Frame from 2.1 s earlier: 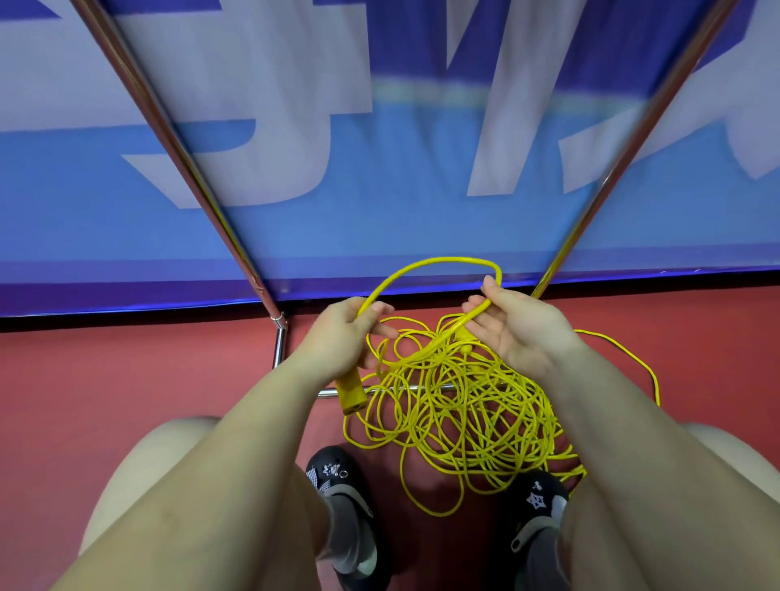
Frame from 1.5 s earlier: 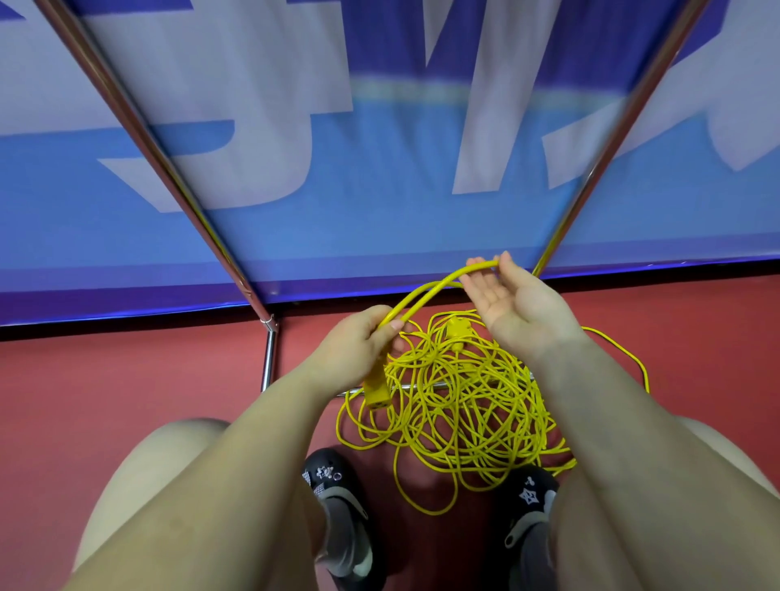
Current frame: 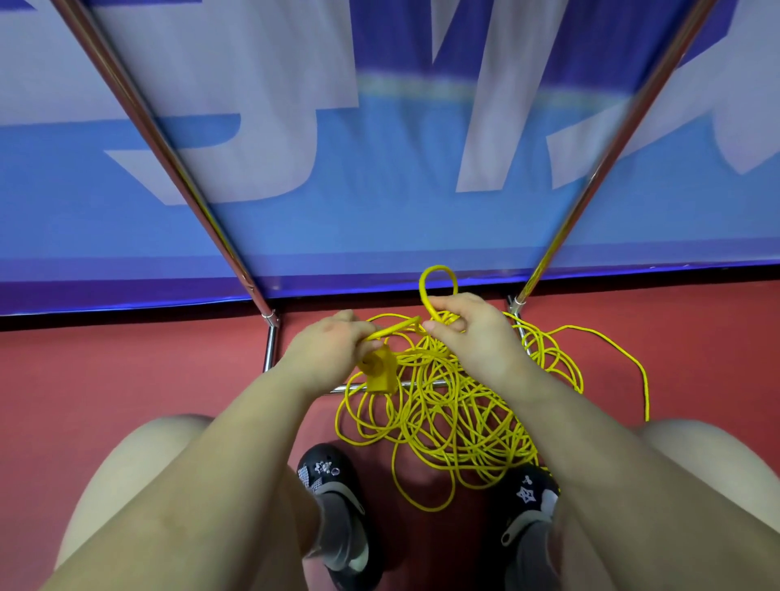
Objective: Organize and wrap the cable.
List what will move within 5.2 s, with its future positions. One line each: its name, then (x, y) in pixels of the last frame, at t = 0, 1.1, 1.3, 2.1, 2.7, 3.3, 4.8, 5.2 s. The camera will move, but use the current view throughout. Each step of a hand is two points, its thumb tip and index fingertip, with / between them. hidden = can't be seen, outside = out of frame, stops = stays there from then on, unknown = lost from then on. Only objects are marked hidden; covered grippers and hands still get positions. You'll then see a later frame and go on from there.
yellow extension cable: (445, 396) (442, 390) (443, 393) (454, 385) (447, 407) (438, 412) (433, 417) (438, 430)
left hand: (380, 339)/(378, 335) (329, 277)/(339, 286) (340, 282)/(360, 285) (417, 316)/(429, 332) (357, 274)/(374, 286) (364, 280)/(392, 290) (338, 267)/(363, 267) (350, 265)/(372, 270)
right hand: (425, 318)/(425, 294) (436, 296)/(437, 288) (456, 284)/(455, 289) (496, 258)/(491, 261) (405, 362)/(410, 367) (388, 354)/(388, 354) (395, 363)/(388, 351) (401, 395)/(422, 405)

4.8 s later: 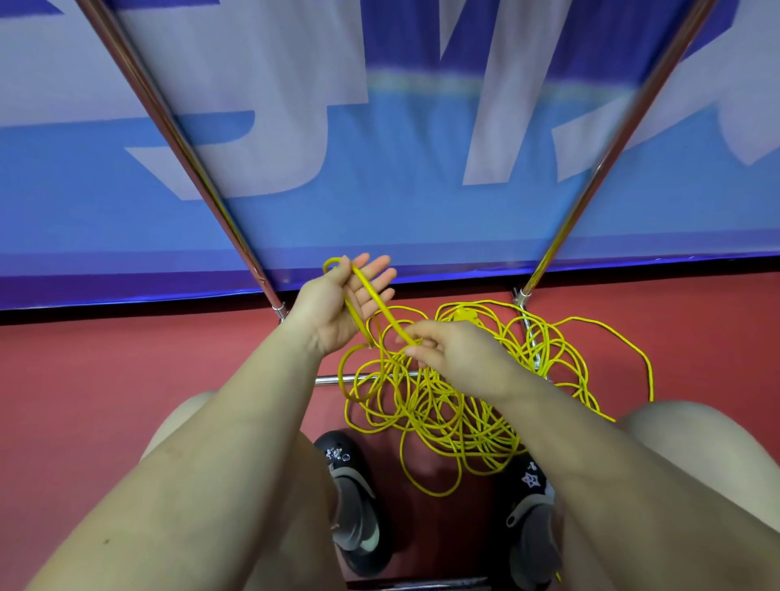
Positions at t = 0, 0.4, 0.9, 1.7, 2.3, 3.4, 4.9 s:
yellow extension cable: (441, 400) (446, 412) (454, 398) (482, 422) (484, 417) stops
left hand: (350, 258)/(374, 258) (361, 256)/(383, 260) (278, 177)/(281, 207) (307, 123)/(339, 159) (394, 180)/(410, 211) (350, 138)/(385, 166) (366, 148)/(399, 177)
right hand: (405, 349)/(398, 338) (411, 381)/(431, 390) (484, 380)/(503, 383) (467, 160)/(462, 174) (506, 87)/(479, 98) (452, 150)/(452, 160) (425, 165)/(423, 171)

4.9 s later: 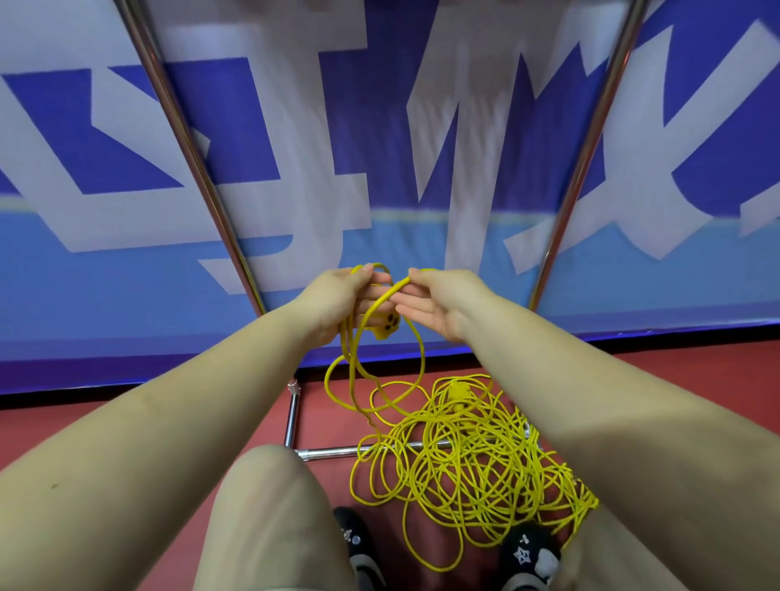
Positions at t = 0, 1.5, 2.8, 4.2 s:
yellow extension cable: (453, 436) (450, 442) (437, 446) (425, 414)
left hand: (370, 265)/(390, 281) (374, 249)/(379, 269) (326, 259)/(331, 264) (336, 290)/(344, 298)
right hand: (405, 274)/(404, 278) (397, 296)/(403, 306) (411, 362)/(441, 397) (415, 391)/(432, 392)

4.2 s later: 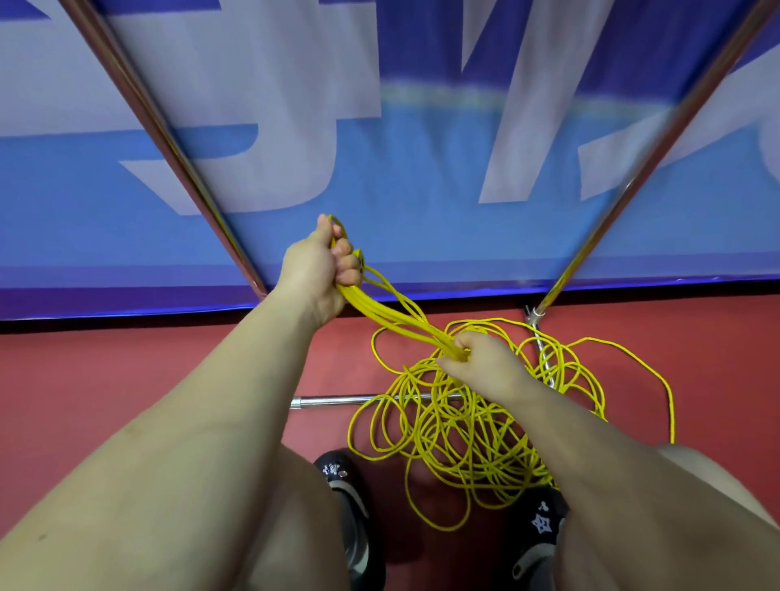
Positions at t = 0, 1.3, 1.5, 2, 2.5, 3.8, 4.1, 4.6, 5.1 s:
yellow extension cable: (451, 402) (456, 425) (458, 428) (457, 435) (460, 433) (460, 401) (454, 415) (455, 407) (459, 405)
left hand: (326, 217)/(338, 233) (323, 214)/(335, 237) (331, 207)/(343, 229) (320, 211)/(337, 230) (294, 226)/(311, 247) (394, 286)/(407, 299) (370, 275)/(387, 292) (355, 266)/(366, 290) (388, 296)/(400, 304)
right hand: (435, 361)/(458, 365) (419, 383)/(424, 373) (391, 382)/(397, 364) (378, 383)/(388, 374) (445, 403)/(468, 410) (465, 263)/(452, 267) (396, 358)/(407, 349) (425, 300)/(429, 309) (465, 290)/(460, 295)

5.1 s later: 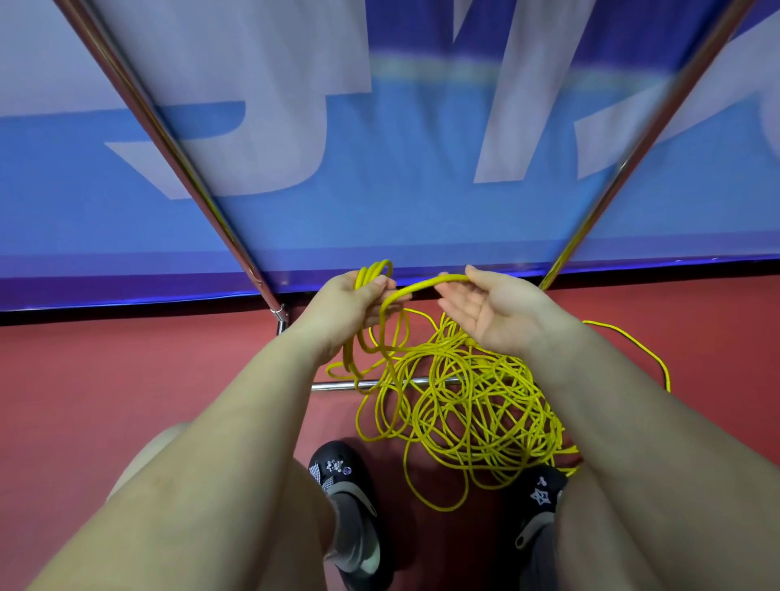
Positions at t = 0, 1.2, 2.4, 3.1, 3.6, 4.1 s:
yellow extension cable: (453, 384) (449, 393) (464, 382) (452, 394) stops
left hand: (381, 276)/(393, 284) (348, 242)/(367, 248) (389, 261)/(405, 268) (357, 244)/(375, 247) (349, 242)/(360, 250) (280, 238)/(283, 251)
right hand: (459, 268)/(453, 273) (405, 313)/(401, 299) (448, 260)/(434, 259) (395, 322)/(382, 320) (394, 334)/(417, 371) (464, 363)/(479, 369)

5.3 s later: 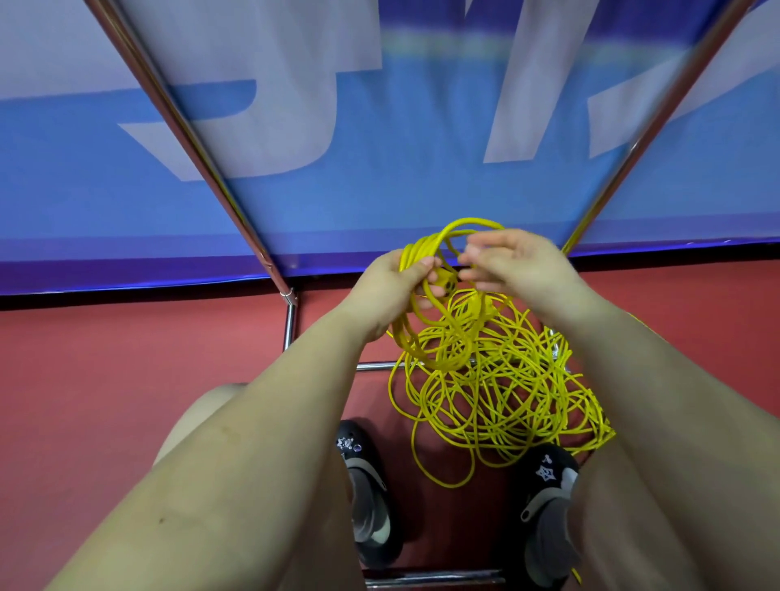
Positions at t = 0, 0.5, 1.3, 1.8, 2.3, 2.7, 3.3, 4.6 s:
yellow extension cable: (469, 359) (464, 375) (472, 371) (472, 364) (476, 364) (467, 377) (466, 369) (470, 370)
left hand: (430, 257)/(442, 263) (386, 243)/(399, 247) (348, 233)/(363, 235) (423, 259)/(438, 266) (427, 262)/(439, 272) (389, 239)/(402, 244) (344, 222)/(359, 226) (413, 244)/(431, 253)
right hand: (465, 250)/(466, 246) (430, 310)/(438, 300) (449, 271)/(455, 283) (489, 230)/(475, 238) (491, 216)/(476, 225) (415, 330)/(420, 313) (450, 276)/(447, 277) (440, 281)/(427, 276)

